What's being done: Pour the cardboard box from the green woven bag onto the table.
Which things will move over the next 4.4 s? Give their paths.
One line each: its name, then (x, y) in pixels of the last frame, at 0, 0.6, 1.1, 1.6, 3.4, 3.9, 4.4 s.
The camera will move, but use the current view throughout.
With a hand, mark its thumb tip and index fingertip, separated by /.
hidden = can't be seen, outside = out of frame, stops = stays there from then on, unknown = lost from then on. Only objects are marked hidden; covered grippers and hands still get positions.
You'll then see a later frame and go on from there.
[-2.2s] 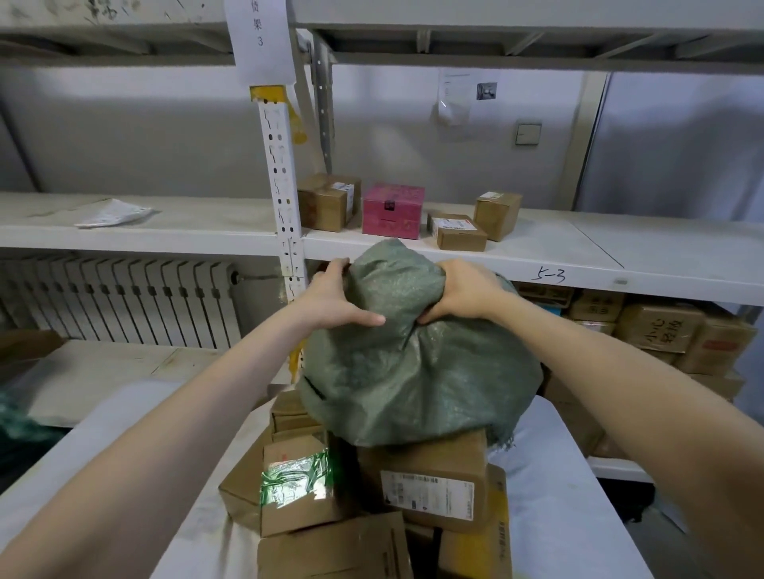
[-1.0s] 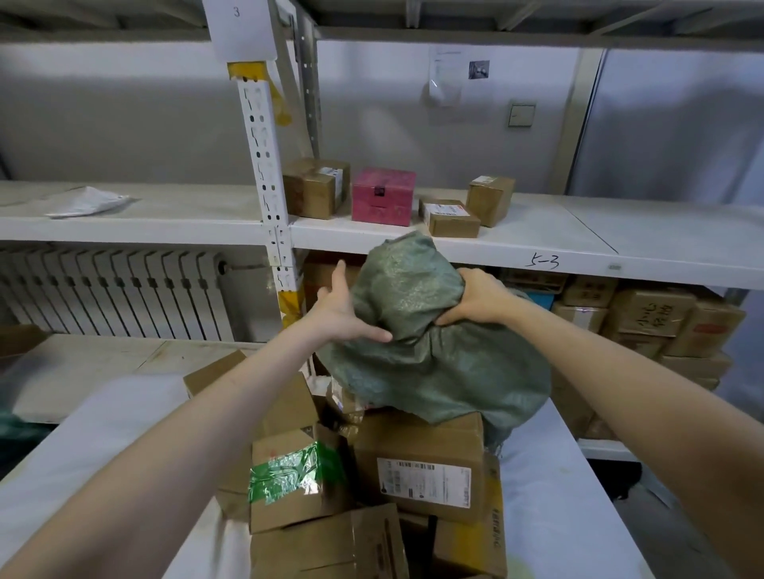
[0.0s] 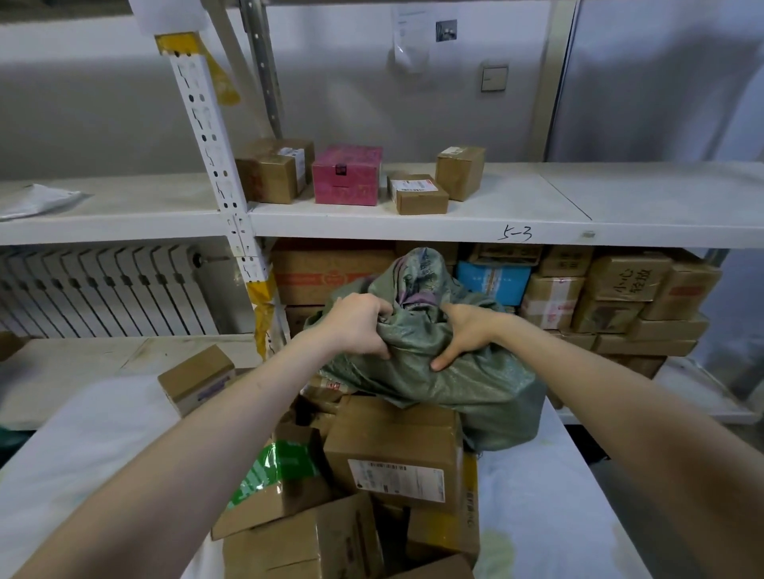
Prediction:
green woven bag: (430, 352) (437, 332) (410, 312) (405, 304) (410, 266) (396, 274) (419, 317)
left hand: (395, 357)/(389, 335) (395, 321)/(424, 226) (357, 253)/(354, 232) (357, 242)/(347, 238) (380, 265)/(356, 221) (361, 285)/(306, 197) (419, 350)/(372, 257)
right hand: (427, 367)/(439, 306) (442, 288)/(435, 284) (406, 289)/(433, 228) (443, 294)/(449, 268) unknown

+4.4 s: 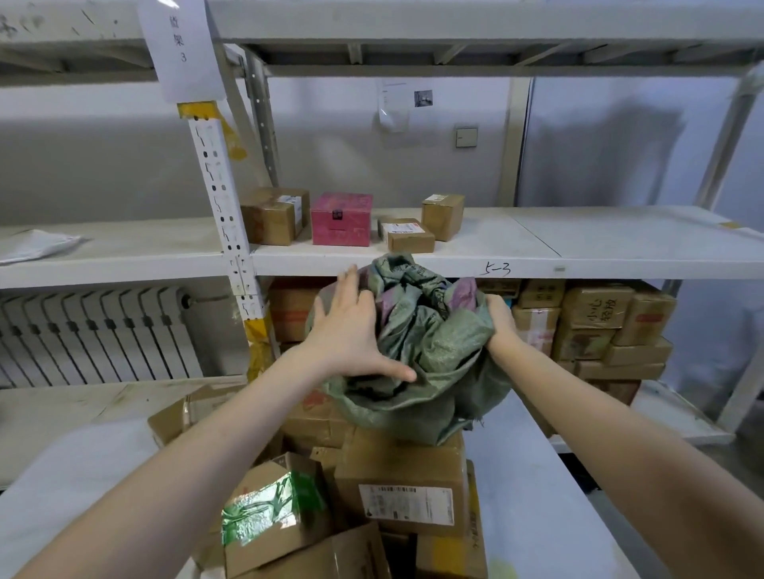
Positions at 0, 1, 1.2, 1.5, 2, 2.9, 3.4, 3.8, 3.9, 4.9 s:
green woven bag: (415, 346) (386, 348) (381, 346) (383, 328) (384, 310) (374, 305) (392, 298) (395, 277) (392, 273) (405, 325)
plain brown cardboard box: hidden hidden hidden hidden hidden hidden hidden (429, 390) (437, 392) (497, 428)
box with white and purple label: hidden hidden hidden hidden hidden hidden hidden (343, 406) (348, 397) (355, 395)
left hand: (419, 374)/(372, 292) (338, 338)/(339, 303) (333, 329)/(341, 291) (351, 288)/(361, 257) (366, 262)/(372, 228) (359, 260)/(368, 225) (363, 230)/(359, 204) (349, 259)/(344, 235) (347, 265)/(344, 235) (373, 309)/(380, 275)
right hand: (462, 306)/(462, 311) (401, 365)/(406, 310) (406, 376)/(413, 309) (410, 363)/(435, 304) (423, 358)/(429, 335) (410, 312)/(400, 313) (404, 384)/(420, 352) (445, 309)/(431, 314) (439, 302)/(428, 309) (441, 365)/(449, 347)

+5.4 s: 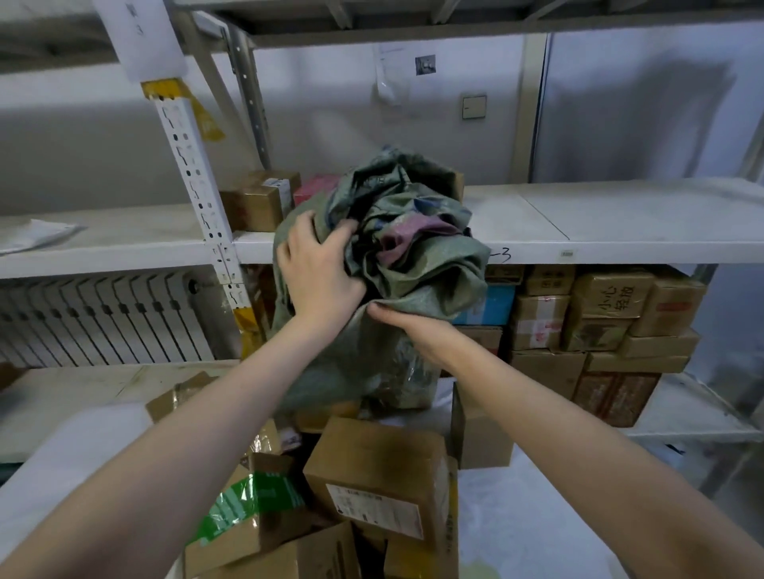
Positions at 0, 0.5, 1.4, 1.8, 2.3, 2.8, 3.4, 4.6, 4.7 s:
green woven bag: (384, 269) (378, 245) (201, 231) (114, 298) (18, 346) (26, 414) (92, 453) (85, 452) (79, 450)
left hand: (356, 271)/(352, 228) (381, 329)/(318, 207) (54, 309)/(41, 237) outside outside outside (58, 476)/(91, 436) (56, 441)/(61, 409) (59, 440)/(68, 410)
right hand: (366, 307)/(377, 288) (378, 243)/(381, 246) (172, 290)/(284, 255) (87, 352)/(160, 244) (2, 366)/(39, 310) (3, 438)/(60, 392) (97, 427)/(101, 396) (79, 412)/(70, 411) (81, 411)/(72, 410)

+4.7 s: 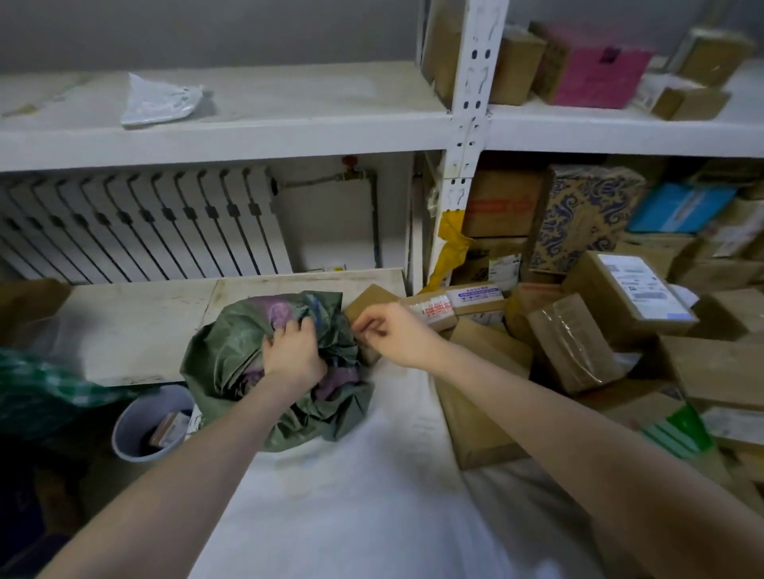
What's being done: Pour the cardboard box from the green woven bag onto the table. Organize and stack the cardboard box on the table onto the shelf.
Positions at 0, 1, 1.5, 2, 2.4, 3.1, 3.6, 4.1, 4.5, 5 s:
green woven bag: (277, 368) (259, 348) stops
brown box with white shipping label: (716, 388) (716, 388) (716, 388) (722, 415) (713, 404) (761, 370) outside outside outside outside
plain brown cardboard box: (731, 315) (731, 315) (731, 315) (729, 349) (707, 337) outside outside stops
left hand: (317, 361)/(306, 328) (595, 334)/(584, 285) outside outside outside outside outside outside outside outside
right hand: (369, 332)/(352, 331) (689, 309)/(671, 297) outside outside outside/(734, 287) outside outside outside outside outside

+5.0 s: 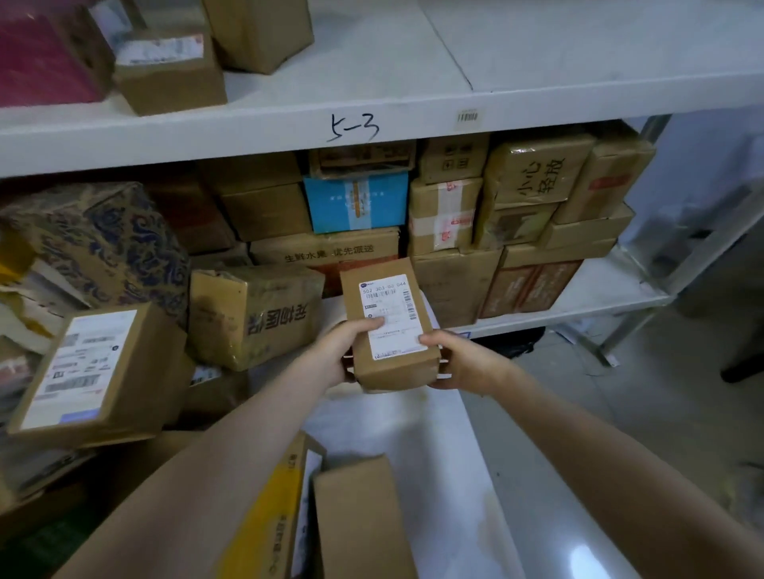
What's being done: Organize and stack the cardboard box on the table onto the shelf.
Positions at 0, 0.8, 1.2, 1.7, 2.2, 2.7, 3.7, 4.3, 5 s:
brown box with white shipping label: (389, 322) (384, 299) (393, 306) (388, 294) (388, 294) (388, 294) (388, 294) (388, 294) (388, 286)
taped box with black Chinese lettering: (254, 313) (254, 313) (292, 315) (274, 306) (280, 312) (279, 327) (298, 299) (321, 294) (331, 291)
left hand: (393, 327)/(383, 328) (375, 332)/(366, 315) (284, 297)/(248, 263) (289, 303)/(200, 292) (292, 305)/(201, 292) (284, 272)/(237, 273) (284, 320)/(294, 322) (310, 305)/(291, 300) (316, 306)/(307, 321)
right hand: (418, 345)/(414, 345) (398, 330)/(413, 289) (404, 336)/(406, 301) (335, 325)/(324, 299) (335, 361)/(331, 291) (307, 386)/(308, 264) (315, 293)/(317, 298) (365, 308)/(363, 289) (388, 318)/(403, 297)

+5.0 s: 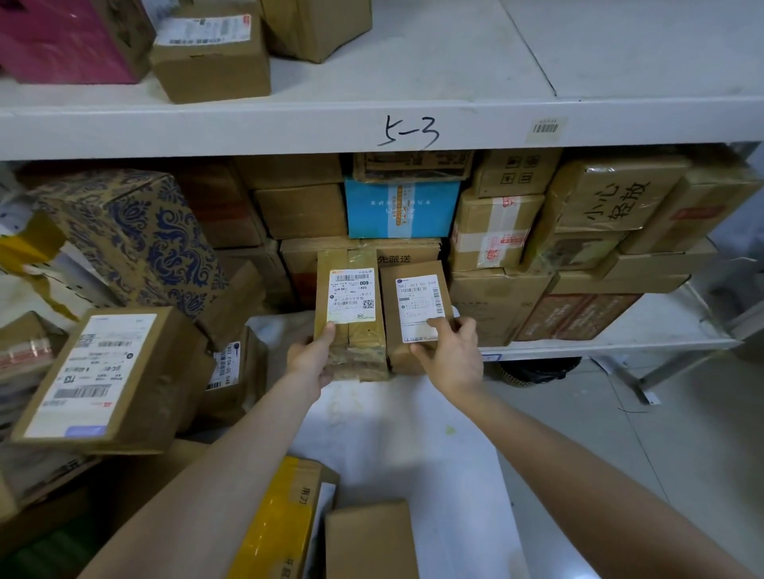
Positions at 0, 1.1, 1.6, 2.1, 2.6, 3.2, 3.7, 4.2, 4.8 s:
brown box with white shipping label: (418, 313) (399, 357) stops
taped box with black Chinese lettering: (351, 313) (298, 372) stops
box with yellow tape: (284, 522) (290, 498) (303, 471) (304, 477) (325, 499) (332, 363) (346, 396) (415, 430) (430, 411)
plain brown cardboard box: (370, 543) outside (410, 556) outside stops
left hand: (334, 324)/(323, 337) outside/(228, 480) (248, 544)/(193, 456) (217, 571)/(211, 447) outside/(286, 435) (259, 486)/(287, 408) (256, 483)/(291, 448) (357, 499)/(345, 460) (327, 503)/(321, 484)
right hand: (415, 345)/(433, 320) (320, 560)/(363, 473) (366, 550)/(433, 469) (369, 482)/(381, 452) outside/(325, 434) (363, 426)/(362, 405) (343, 498)/(343, 438) (415, 502)/(426, 459) (450, 425)/(473, 401)

